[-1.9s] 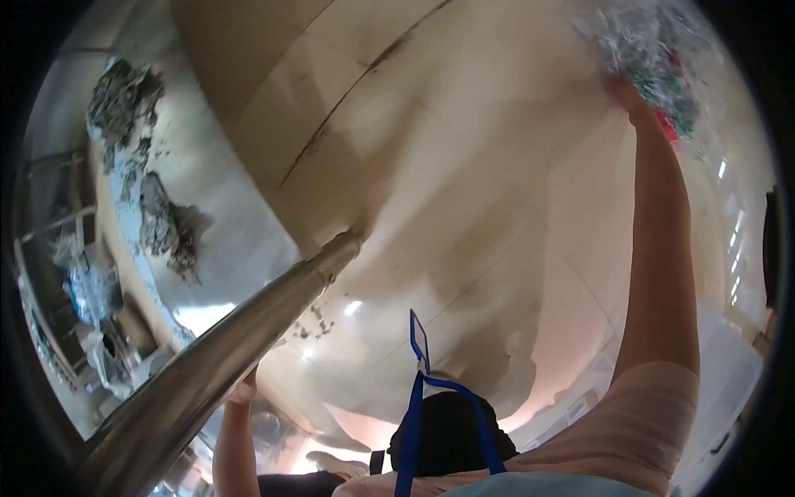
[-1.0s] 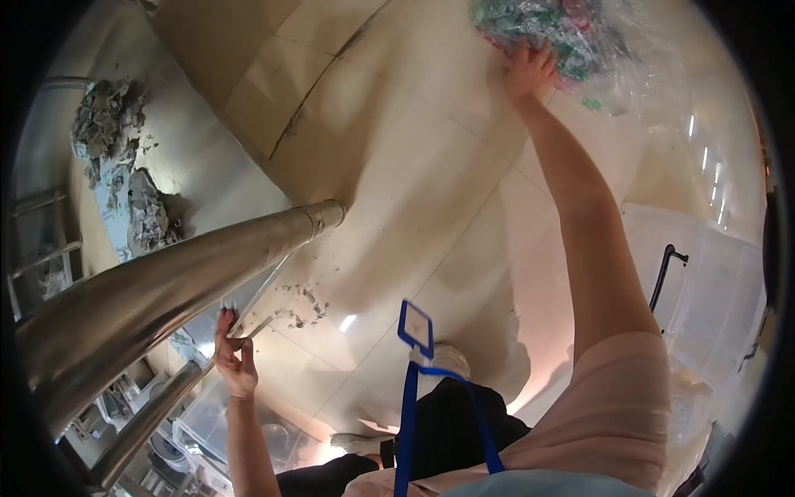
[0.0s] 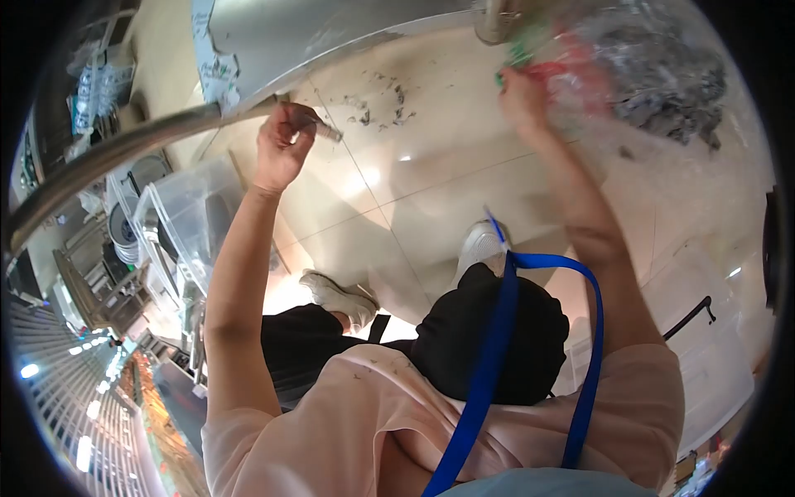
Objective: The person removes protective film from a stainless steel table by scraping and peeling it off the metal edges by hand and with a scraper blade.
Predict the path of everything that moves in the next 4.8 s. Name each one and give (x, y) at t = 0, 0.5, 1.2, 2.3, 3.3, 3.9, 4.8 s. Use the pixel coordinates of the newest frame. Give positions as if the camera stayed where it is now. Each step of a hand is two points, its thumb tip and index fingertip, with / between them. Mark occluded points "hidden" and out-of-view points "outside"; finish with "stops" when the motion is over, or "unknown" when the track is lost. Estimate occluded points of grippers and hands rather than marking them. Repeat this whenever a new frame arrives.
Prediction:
clear plastic bag of film scraps: (634, 81) (595, 86) stops
metal scraper blade: (323, 128) (333, 182) stops
crumpled wad of peeled film: outside outside outside outside outside (694, 104) hidden
bunch of small film scraps: (380, 103) (380, 103) (375, 117) (684, 93) hidden hidden hidden
left hand: (309, 130)/(308, 119) (315, 126)/(302, 115) (233, 101)/(223, 91) (425, 143)/(428, 126) outside (698, 117)/(678, 107) (360, 116)/(368, 110)
right hand: (509, 86)/(501, 74) (377, 111)/(371, 94) (368, 130)/(362, 118) (684, 94)/(685, 89) (661, 122)/(665, 116) (626, 167)/(636, 157) (522, 76)/(521, 59)

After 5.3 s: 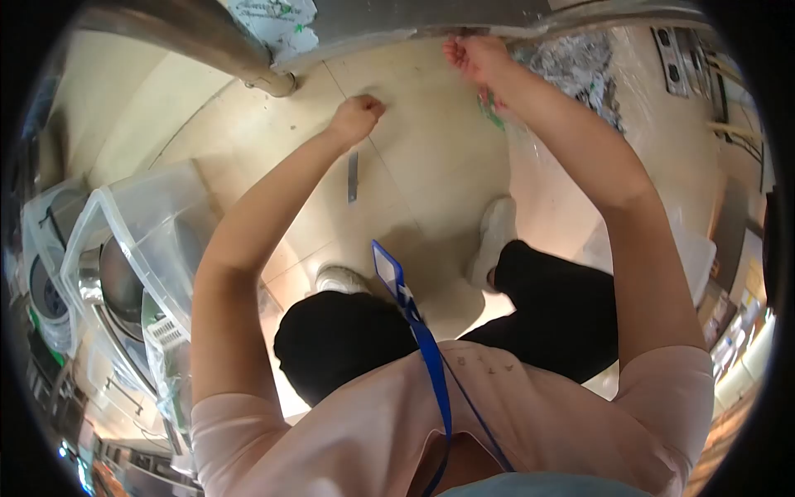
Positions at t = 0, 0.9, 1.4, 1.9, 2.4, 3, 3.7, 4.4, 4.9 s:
left hand: (377, 109)/(378, 112) (347, 111)/(352, 117) (391, 94)/(397, 97) (371, 106)/(379, 108) (368, 104)/(374, 108) (336, 115)/(337, 116) (350, 167)/(351, 156) (299, 101)/(291, 94) (238, 102)/(225, 98)
right hand: (458, 39)/(448, 39) (495, 74)/(494, 63) (408, 45)/(422, 40) (412, 39)/(415, 41) (408, 39)/(416, 38) (600, 73)/(611, 70) (490, 134)/(482, 120) (310, 7)/(328, 10) (323, 25)/(326, 19)

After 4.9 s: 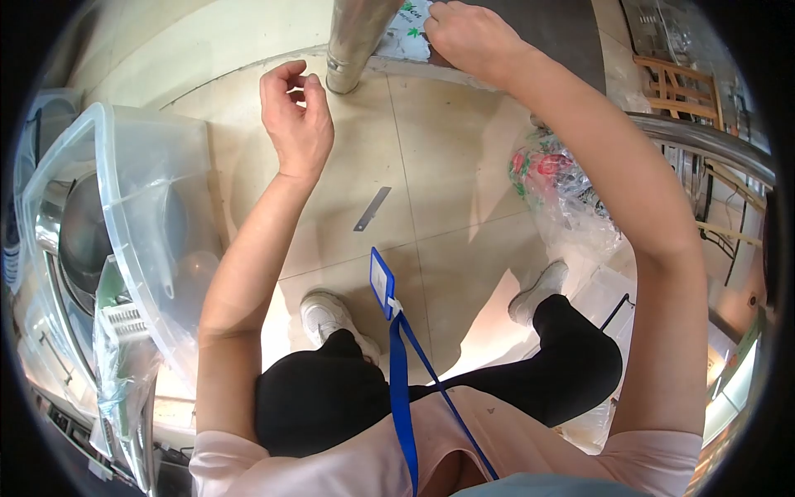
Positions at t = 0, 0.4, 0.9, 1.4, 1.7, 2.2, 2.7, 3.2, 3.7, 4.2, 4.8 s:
left hand: (317, 76)/(302, 65) (382, 66)/(341, 21) (373, 67)/(337, 23) (367, 62)/(334, 20) (370, 65)/(337, 23) (373, 66)/(345, 24) (412, 104)/(409, 77) (413, 101)/(425, 70) (409, 98)/(421, 68) (410, 98)/(414, 69) (407, 98)/(413, 72)
right hand: (441, 42)/(444, 38) (458, 2)/(462, 1) (416, 5)/(418, 11) (421, 10)/(434, 19) (419, 11)/(433, 17) (408, 1)/(423, 8) (433, 16)/(444, 20) (410, 17)/(443, 25) outside/(437, 4) outside (395, 11)/outside

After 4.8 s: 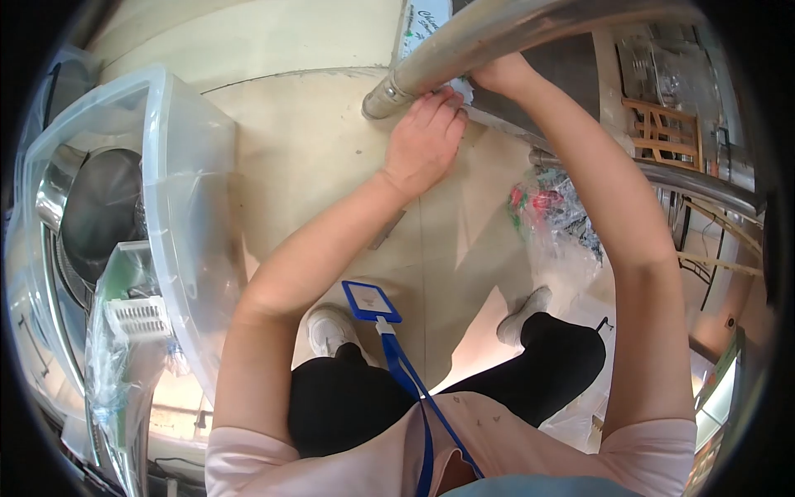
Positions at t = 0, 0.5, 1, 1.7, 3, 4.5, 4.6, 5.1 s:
left hand: (451, 134)/(461, 113) (438, 149)/(454, 138) (441, 176)/(450, 171) (429, 163)/(420, 162) (494, 129)/(495, 131) (464, 128)/(467, 129) (466, 128)/(468, 131) (503, 152)/(505, 151)
right hand: (453, 55)/(446, 42) (479, 135)/(482, 126) (623, 222)/(625, 218) (618, 223)/(617, 218) (605, 204)/(607, 199) (521, 134)/(519, 135) (519, 134)/(517, 135) (501, 158)/(498, 158)

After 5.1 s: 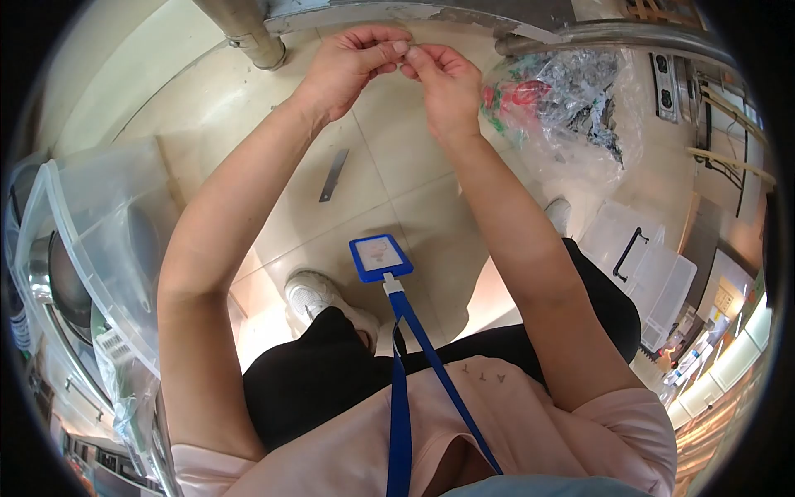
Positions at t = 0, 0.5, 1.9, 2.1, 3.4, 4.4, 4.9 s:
metal scraper blade: (334, 175) (334, 175) (395, 68) (398, 59) (387, 23) (393, 39) (410, 40)
left hand: (399, 40)/(408, 39) (338, 56)/(346, 37) (373, 87)/(374, 79) (390, 58)/(390, 57) (372, 23)/(372, 28) (371, 33)/(375, 40) (371, 30)/(375, 31)
right hand: (408, 50)/(407, 51) (353, 154)/(349, 145) (423, 77)/(429, 68) (424, 69)/(430, 61) (419, 24)/(412, 26) (439, 40)/(425, 43) (458, 56)/(459, 50)

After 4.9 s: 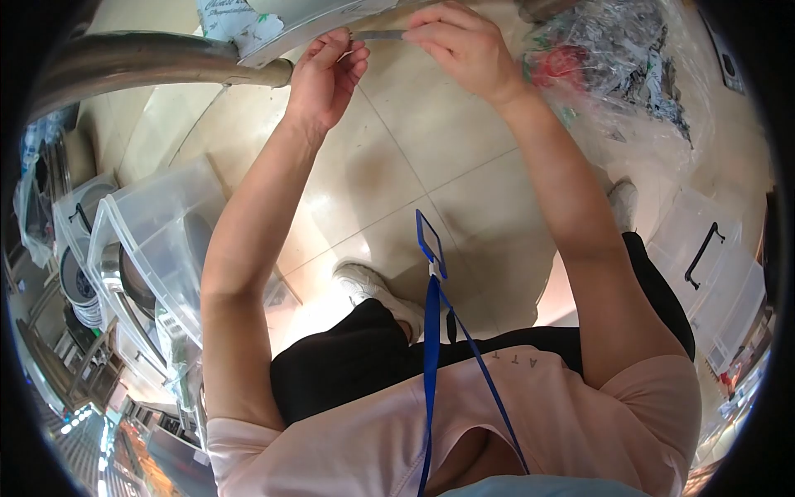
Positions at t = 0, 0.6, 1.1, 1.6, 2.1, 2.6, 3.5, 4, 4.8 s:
metal scraper blade: (379, 35) (381, 37) (376, 16) (394, 17) (405, 19) (408, 18) (391, 18) (392, 19) (396, 22)
left hand: (342, 36)/(349, 35) (343, 45)/(341, 44) (338, 37)/(345, 37) (367, 37)/(375, 41) (405, 32)/(422, 39) (406, 30)/(425, 38) (377, 38)/(389, 44) (383, 35)/(393, 43) (393, 33)/(407, 38)
right hand: (420, 40)/(415, 33) (407, 37)/(405, 37) (400, 14)/(396, 13) (408, 10)/(412, 9) outside (405, 2)/outside (403, 3)/(409, 5) (402, 0)/(408, 3) (396, 6)/(406, 8)

